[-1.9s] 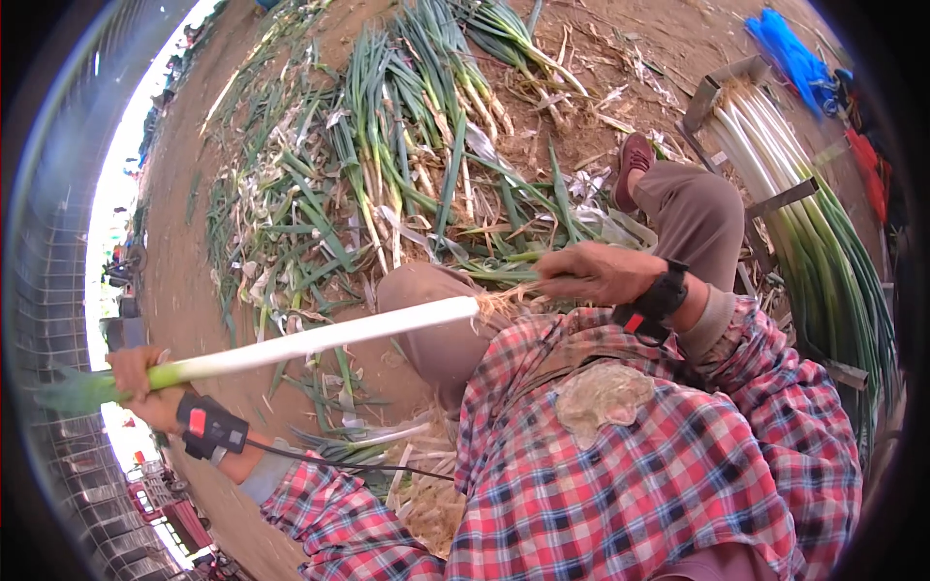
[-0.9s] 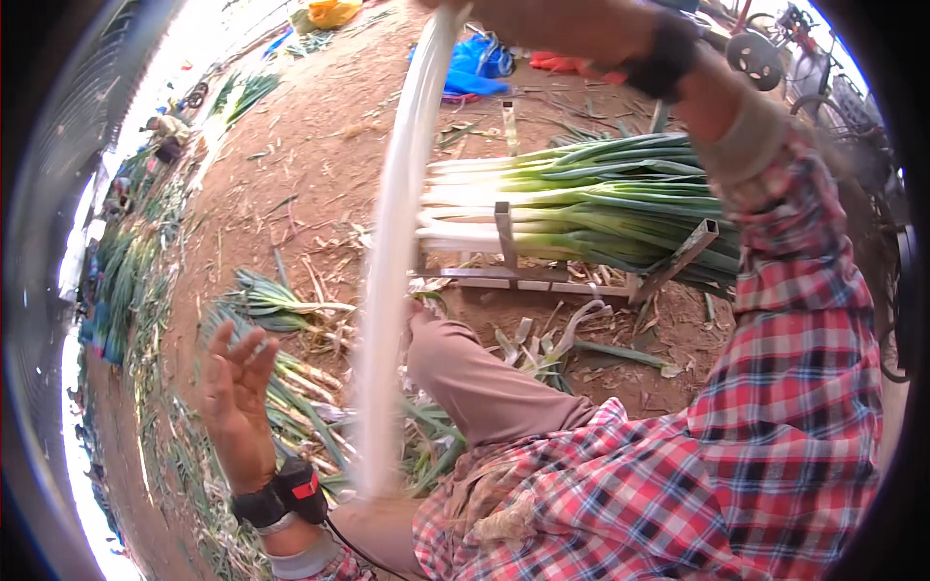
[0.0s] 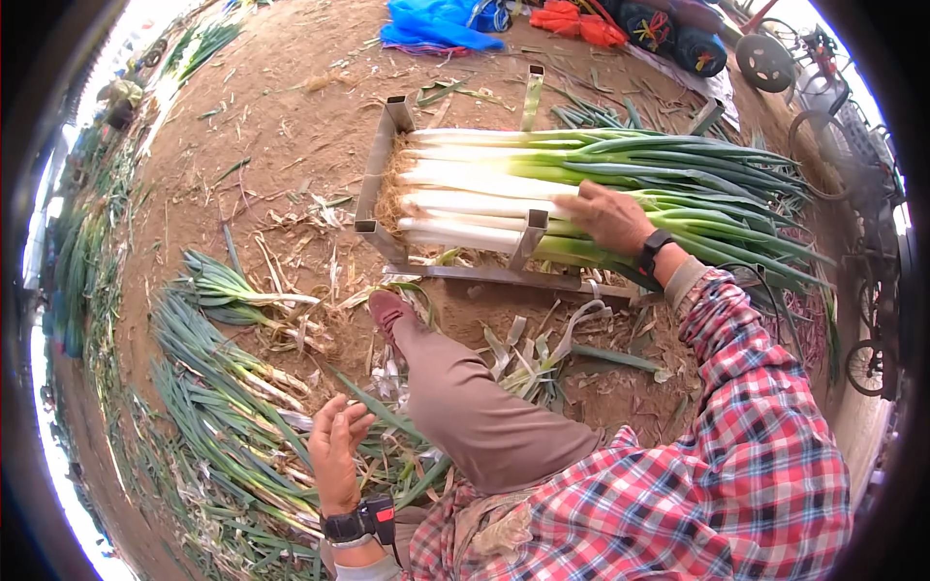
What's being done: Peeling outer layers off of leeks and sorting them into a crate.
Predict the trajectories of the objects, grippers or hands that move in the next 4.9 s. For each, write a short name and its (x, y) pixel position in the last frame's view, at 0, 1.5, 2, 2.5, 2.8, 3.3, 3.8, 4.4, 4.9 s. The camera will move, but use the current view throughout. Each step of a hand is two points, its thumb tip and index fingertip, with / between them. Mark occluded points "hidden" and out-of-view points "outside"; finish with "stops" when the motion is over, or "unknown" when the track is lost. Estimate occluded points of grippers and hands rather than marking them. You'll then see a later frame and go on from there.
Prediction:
peeled white leek: (567, 198) (601, 245) (610, 244) (583, 242) (580, 224) (577, 135) (549, 140) hidden hidden
leafy leek with dirty stalk: (244, 311) (244, 311) (244, 311) (244, 311) (244, 311) (244, 311) (244, 311) (244, 311) (269, 318)
left hand: (337, 414)/(342, 400) (440, 278)/(434, 241) (455, 252)/(456, 218) (458, 251)/(455, 217) (454, 237)/(446, 199) (431, 273)/(418, 238) (405, 353)/(393, 321) (303, 482)/(292, 460) (301, 517)/(298, 501)
right hand: (577, 217)/(561, 200) (555, 248)/(549, 227) (624, 239)/(632, 224) (614, 265)/(615, 232) (636, 246)/(621, 214) (615, 145)/(590, 131) (589, 147)/(570, 137) (404, 254)/(376, 244) (324, 339)/(323, 317)

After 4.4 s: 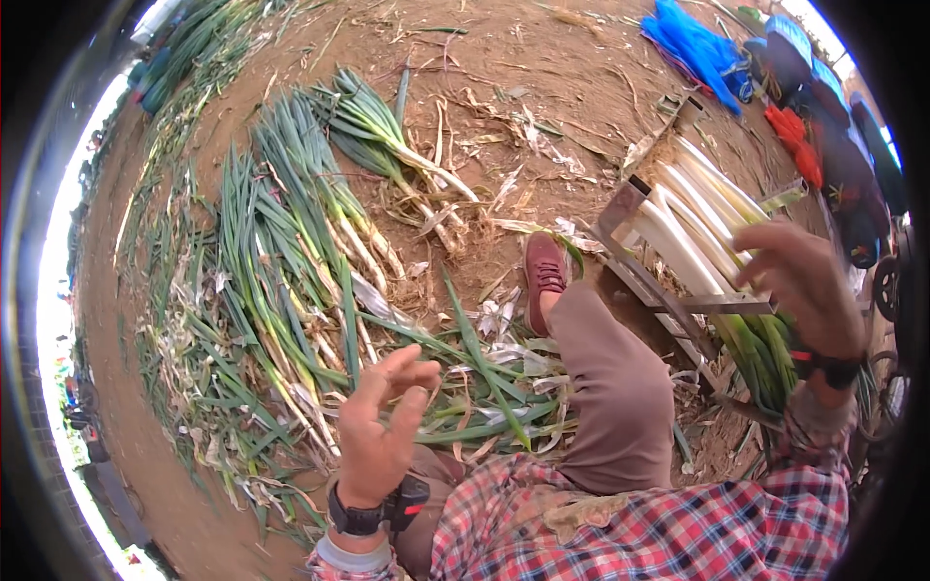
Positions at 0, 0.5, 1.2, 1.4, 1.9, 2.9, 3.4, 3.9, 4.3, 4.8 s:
leafy leek with dirty stalk: (389, 166) (404, 177) (382, 224) (313, 245) (275, 416) (320, 465) (340, 464) (375, 420) (402, 347) (377, 304)
bent outer leek leaf: hidden hidden hidden hidden hidden (245, 557) (259, 572) (271, 525) outside outside
left hand: (428, 395)/(422, 357) (359, 420)/(359, 394) (364, 442)/(363, 415) (346, 399)/(358, 380) (266, 454)/(286, 419) (301, 567)/(298, 532) (382, 580)/(345, 545) (423, 543)/(393, 520) outside outside/(386, 579)
right hand: (758, 272)/(735, 238) (458, 234)/(470, 214) (440, 301)/(445, 288) (413, 369)/(411, 356) (484, 543)/(455, 516) (343, 580)/(322, 546) outside/(309, 560) (383, 562)/(371, 529) (390, 510)/(390, 474) (380, 565)/(352, 514)

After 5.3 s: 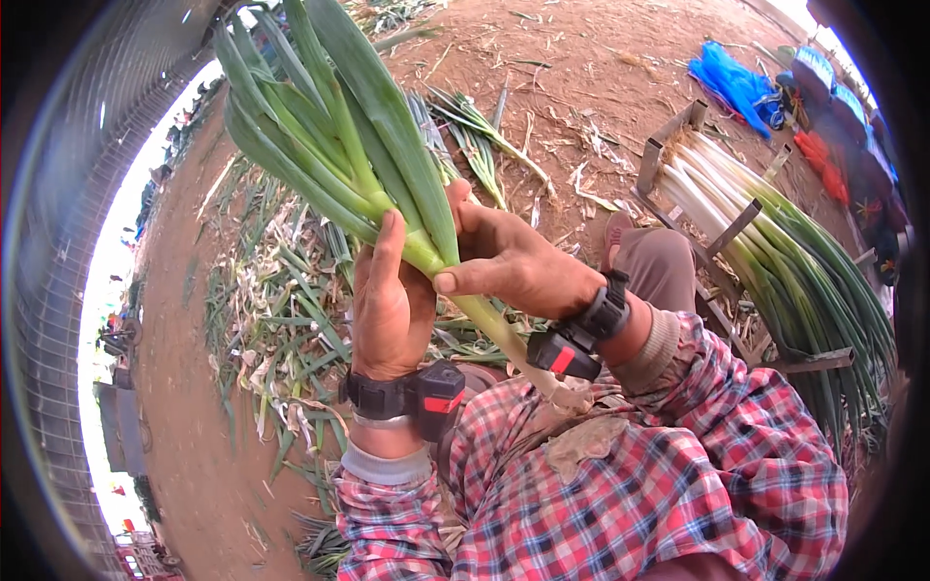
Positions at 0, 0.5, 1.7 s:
leafy leek with dirty stalk: (417, 250) (407, 210) (335, 232)
long outer leek leaf: (392, 123) (414, 134) (690, 171)
left hand: (375, 212)/(417, 182) (419, 208)/(438, 196) (325, 241)/(343, 231)
right hand: (439, 284)/(424, 253) (447, 268)/(422, 233) (493, 314)/(496, 307)

